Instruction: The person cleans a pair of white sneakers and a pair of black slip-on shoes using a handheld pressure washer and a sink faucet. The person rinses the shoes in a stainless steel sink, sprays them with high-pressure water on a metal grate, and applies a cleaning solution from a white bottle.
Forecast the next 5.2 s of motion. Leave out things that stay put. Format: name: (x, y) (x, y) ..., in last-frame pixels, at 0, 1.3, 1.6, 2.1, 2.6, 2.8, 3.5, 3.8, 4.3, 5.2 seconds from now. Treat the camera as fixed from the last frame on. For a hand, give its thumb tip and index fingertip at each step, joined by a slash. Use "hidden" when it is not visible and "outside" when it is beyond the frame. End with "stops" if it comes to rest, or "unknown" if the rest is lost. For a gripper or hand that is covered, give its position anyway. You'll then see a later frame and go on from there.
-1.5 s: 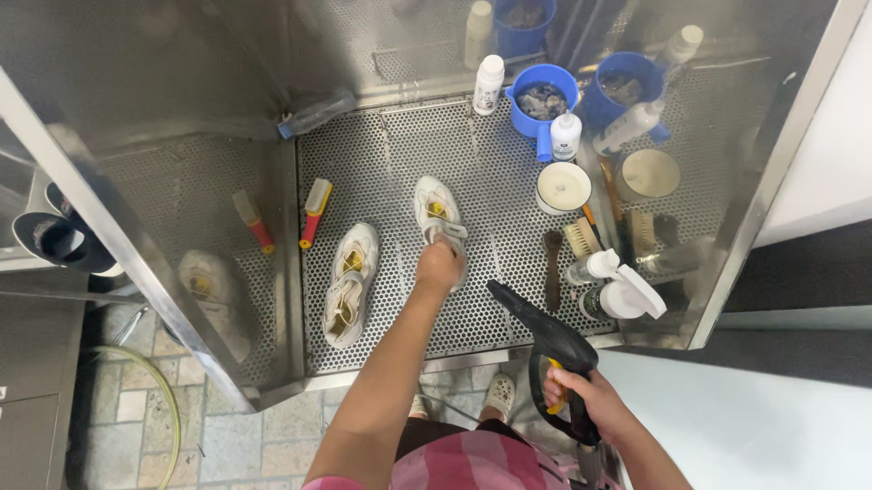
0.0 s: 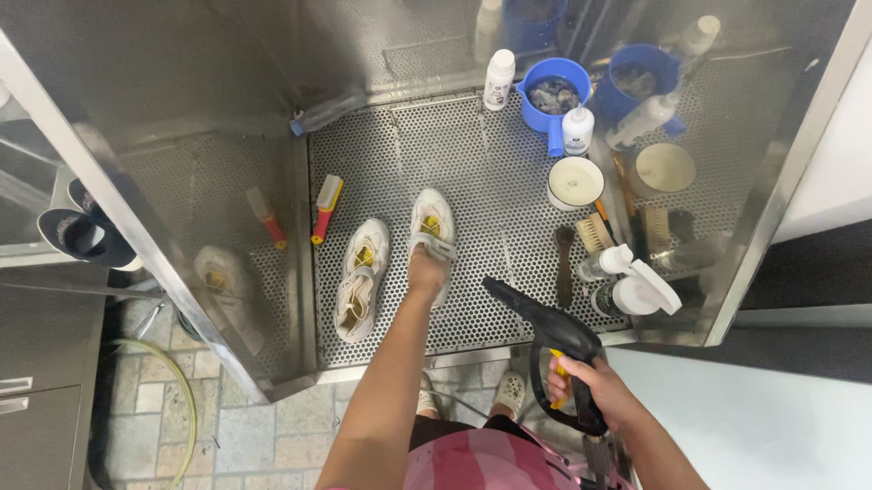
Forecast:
white sneaker: (433, 238) (422, 235) (421, 234) (425, 238) (426, 244) (428, 247) (437, 264) (441, 265) (431, 251) (443, 247)
black pressure washer gun with yellow trigger: (561, 335) (560, 334) (561, 336) (574, 309) (570, 301) (568, 303) (577, 319) (570, 331) (574, 339) (586, 328)
left hand: (446, 258)/(425, 247) (423, 232)/(439, 233) (421, 229)/(436, 229) (432, 241)/(438, 241) (432, 246)/(439, 248) (434, 250)/(442, 252) (432, 262)/(430, 256) (440, 269)/(437, 257) (422, 260)/(422, 231) (448, 258)/(436, 222)
right hand: (562, 361)/(554, 368) (560, 362)/(558, 369) (558, 363)/(561, 376) (567, 338)/(566, 349) (569, 326)/(568, 340) (567, 327)/(567, 341) (573, 354)/(563, 357) (566, 364)/(561, 368) (573, 375)/(567, 377) (580, 366)/(576, 362)

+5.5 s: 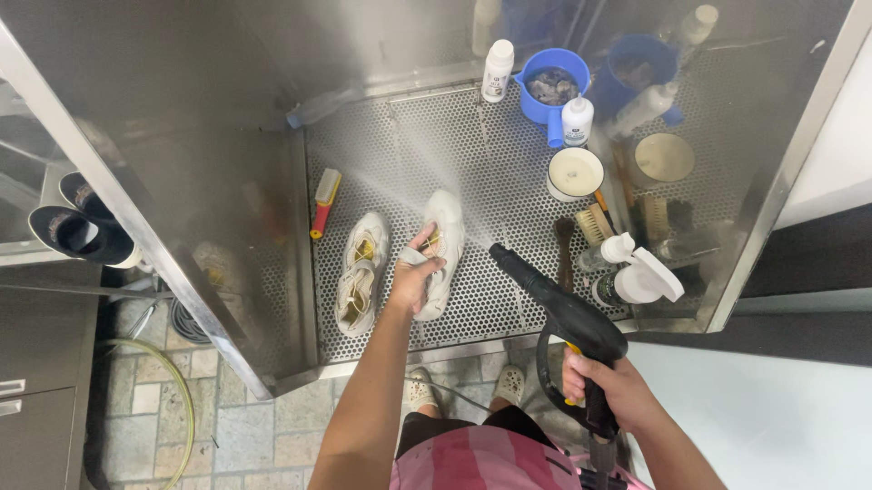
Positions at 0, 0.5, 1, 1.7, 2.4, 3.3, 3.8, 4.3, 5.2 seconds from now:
white sneaker: (440, 252) (438, 254) (417, 246) (423, 269) (423, 269) (429, 280) stops
black pressure washer gun with yellow trigger: (578, 323) (575, 322) (577, 326) (564, 320) (563, 315) (585, 322) (597, 328) (606, 329) (605, 331)
left hand: (444, 265)/(435, 226) (438, 266)/(429, 229) (426, 269)/(431, 248) (431, 282)/(431, 279) (431, 286)/(433, 276) (410, 291)/(397, 288) (418, 314)/(405, 306) (422, 313)/(408, 305) (419, 318)/(422, 306)
right hand: (574, 359)/(568, 359) (569, 357)/(566, 358) (577, 361)/(565, 364) (558, 350)/(563, 362) (552, 345)/(548, 350) (571, 348)/(576, 363) (579, 353)/(584, 365) (588, 355)/(592, 368) (588, 357)/(590, 368)

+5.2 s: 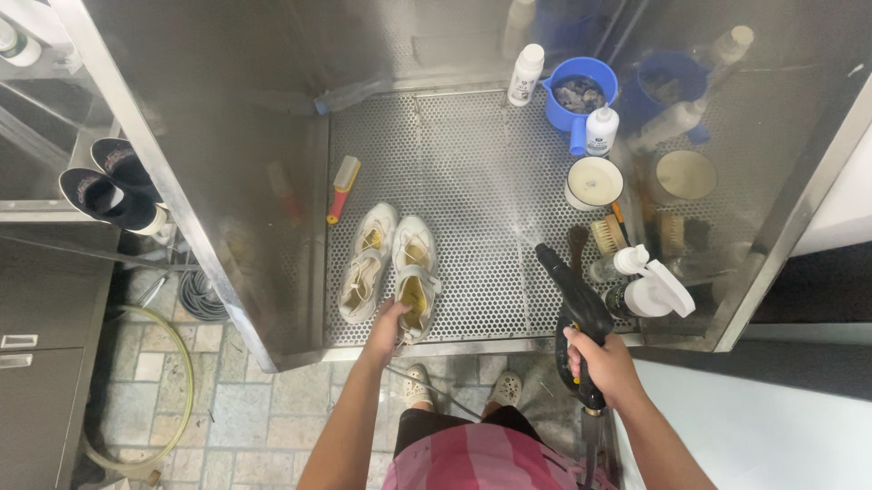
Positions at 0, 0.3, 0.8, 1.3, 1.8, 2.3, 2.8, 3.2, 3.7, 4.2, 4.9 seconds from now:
white sneaker: (416, 275) (411, 277) (407, 279) (405, 277) (410, 275) (410, 257) (424, 184) (421, 178) (418, 183) (414, 184) (423, 198)
black pressure washer gun with yellow trigger: (583, 306) (580, 306) (578, 304) (575, 301) (579, 301) (576, 296) (555, 328) (551, 307) (547, 308) (542, 301) (541, 274)
left hand: (405, 307)/(408, 296) (401, 309)/(397, 299) (398, 312)/(391, 301) (397, 311)/(391, 301) (401, 309)/(398, 299) (415, 278)/(402, 272) (416, 197)/(408, 190) (411, 193)/(407, 187) (414, 199)/(407, 194) (409, 197)/(401, 191) (415, 211)/(408, 199)
right hand: (568, 332)/(571, 343) (564, 332)/(569, 344) (563, 329)/(569, 344) (561, 327)/(568, 342) (564, 328)/(570, 340) (564, 322)/(562, 327) (547, 361)/(550, 364) (544, 339)/(547, 346) (539, 343)/(542, 347) (534, 332)/(539, 340) (530, 304)/(535, 308)

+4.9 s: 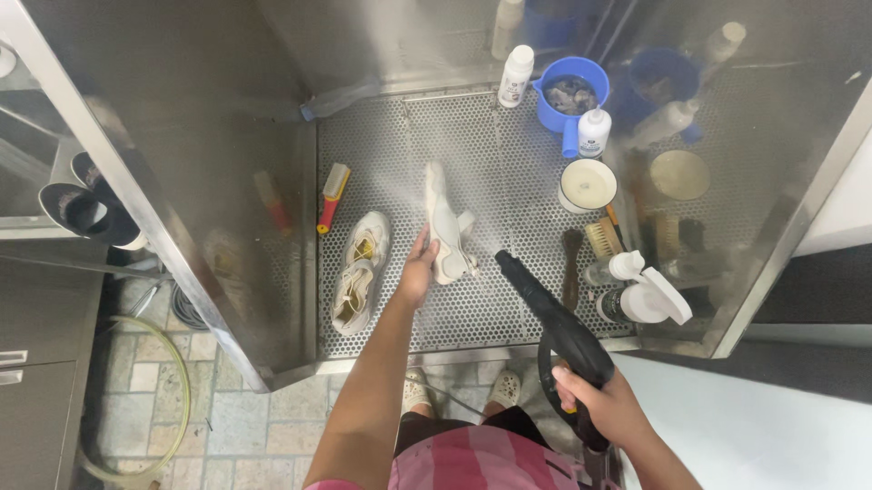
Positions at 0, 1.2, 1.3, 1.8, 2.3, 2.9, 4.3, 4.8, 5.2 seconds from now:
white sneaker: (446, 229) (453, 245) (453, 247) (473, 249) (481, 269) (486, 277) (494, 285) (488, 286) (465, 284)
black pressure washer gun with yellow trigger: (572, 339) (590, 315) (590, 317) (561, 331) (536, 317) (544, 308) (551, 309) (556, 337) (628, 391)
left hand: (436, 243)/(430, 227) (434, 259)/(430, 258) (434, 259)/(434, 258) (488, 266)/(448, 227) (491, 273)/(479, 254) (442, 289)/(472, 263) (476, 312)/(481, 257) (461, 306)/(474, 252) (480, 298)/(445, 293)
right hand: (558, 372)/(562, 375) (575, 348)/(580, 351) (576, 347)/(580, 350) (553, 364)/(554, 370) (529, 349)/(534, 358) (548, 339)/(540, 339) (553, 339)/(554, 343) (557, 371)/(552, 366) (622, 435)/(615, 421)

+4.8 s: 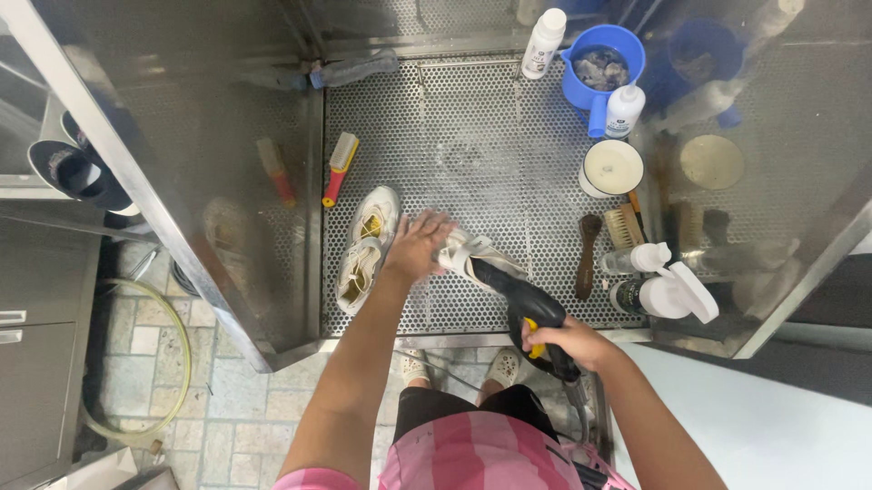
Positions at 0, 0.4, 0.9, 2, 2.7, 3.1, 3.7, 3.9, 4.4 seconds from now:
white sneaker: (465, 255) (442, 257) (525, 293) (405, 281) (428, 248) (365, 269) (296, 327) stops
white sneaker: (367, 249) (367, 249) (367, 249) hidden (541, 257) (525, 247) (468, 240) (431, 220) (429, 209)
black pressure washer gun with yellow trigger: (533, 305) (600, 356) (643, 348) (621, 346) (620, 345) (616, 334) (583, 322) (582, 320) (561, 342)
left hand: (440, 276)/(454, 221) (459, 267)/(425, 263) (507, 279)/(516, 271) (372, 269)/(379, 261) (414, 256)/(418, 246) (359, 274)/(345, 268) (458, 273)/(449, 261) (432, 243)/(422, 236) (433, 230)/(437, 236)
right hand: (532, 338)/(528, 333) (593, 397)/(587, 384) (632, 381)/(628, 370) (612, 375)/(606, 368) (610, 374)/(604, 365) (604, 365)/(600, 358) (578, 358)/(576, 360) (572, 356)/(576, 364) (556, 375)/(561, 381)

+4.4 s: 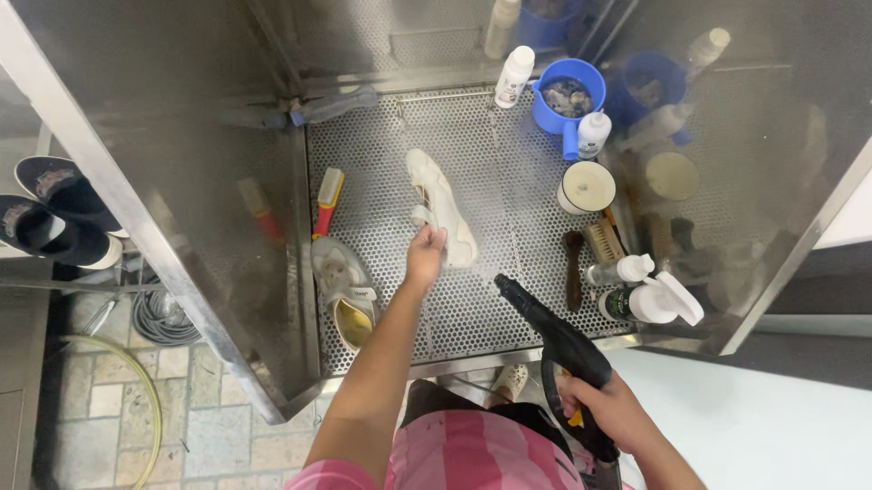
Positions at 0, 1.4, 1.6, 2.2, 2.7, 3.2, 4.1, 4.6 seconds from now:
white sneaker: (441, 210) (450, 231) (449, 236) (446, 238) (444, 238) (427, 229) (420, 190) (431, 183)
black pressure washer gun with yellow trigger: (570, 348) (567, 314) (564, 316) (578, 295) (578, 288) (581, 286) (562, 328) (553, 336)
left hand: (444, 230)/(447, 237) (435, 252)/(435, 242) (452, 267)/(448, 228) (446, 269)/(448, 242) (445, 267)/(447, 240) (426, 260)/(429, 235) (427, 217)/(396, 209) (428, 216)/(415, 202)
right hand: (563, 380)/(565, 387) (553, 343)/(555, 351) (554, 344)/(559, 356) (564, 321)/(569, 327) (563, 314)/(569, 321) (566, 318)/(565, 321) (551, 359)/(550, 361) (541, 363)/(544, 363)

